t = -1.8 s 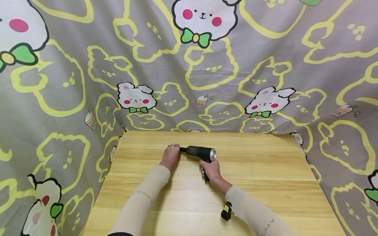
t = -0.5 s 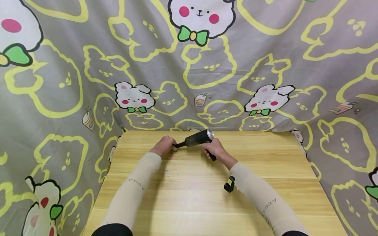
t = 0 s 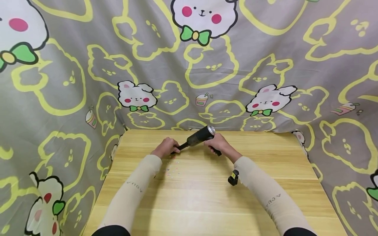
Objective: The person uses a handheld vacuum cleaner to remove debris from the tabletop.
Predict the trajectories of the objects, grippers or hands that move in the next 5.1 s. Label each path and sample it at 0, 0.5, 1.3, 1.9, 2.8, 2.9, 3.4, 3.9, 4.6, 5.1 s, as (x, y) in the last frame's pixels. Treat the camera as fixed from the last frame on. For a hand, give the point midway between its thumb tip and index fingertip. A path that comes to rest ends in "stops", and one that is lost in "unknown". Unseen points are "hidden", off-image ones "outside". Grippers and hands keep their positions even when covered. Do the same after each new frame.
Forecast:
black handheld vacuum cleaner: (199, 137) (199, 138) (196, 141) (192, 142) (188, 143) (188, 143) (189, 141) (189, 141) (190, 140) (194, 140)
left hand: (180, 151) (180, 153) (176, 158) (172, 160) (170, 165) (171, 165) (172, 164) (174, 162) (176, 161) (179, 160)
right hand: (206, 147) (208, 148) (204, 151) (200, 152) (198, 152) (198, 152) (199, 149) (199, 147) (200, 145) (203, 143)

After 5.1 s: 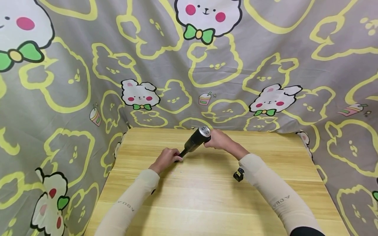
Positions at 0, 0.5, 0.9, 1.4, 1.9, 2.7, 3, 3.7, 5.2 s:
black handheld vacuum cleaner: (196, 140) (199, 139) (199, 138) (200, 138) (207, 141) (209, 148) (208, 148) (206, 150) (200, 150)
left hand: (181, 159) (184, 158) (184, 156) (185, 153) (190, 156) (189, 163) (188, 165) (184, 167) (178, 169)
right hand: (206, 143) (209, 143) (209, 141) (211, 141) (218, 146) (220, 155) (218, 156) (216, 158) (210, 160)

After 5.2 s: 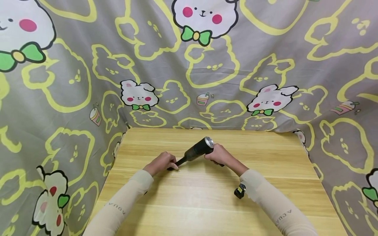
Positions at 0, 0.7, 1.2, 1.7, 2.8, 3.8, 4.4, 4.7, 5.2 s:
black handheld vacuum cleaner: (198, 149) (197, 152) (197, 152) (199, 151) (206, 150) (220, 156) (224, 159) stops
left hand: (176, 169) (176, 173) (177, 174) (179, 172) (186, 171) (195, 170) (196, 168) (197, 168) (197, 165)
right hand: (208, 159) (208, 161) (207, 159) (209, 157) (216, 156) (234, 164) (237, 171) (237, 173) (237, 174)

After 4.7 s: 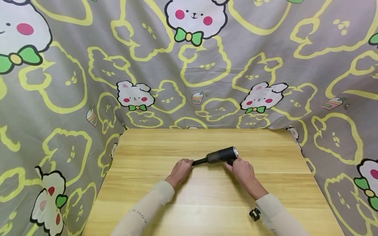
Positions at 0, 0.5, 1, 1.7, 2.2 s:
left hand: (194, 165) (193, 163) (192, 159) (191, 157) (186, 157)

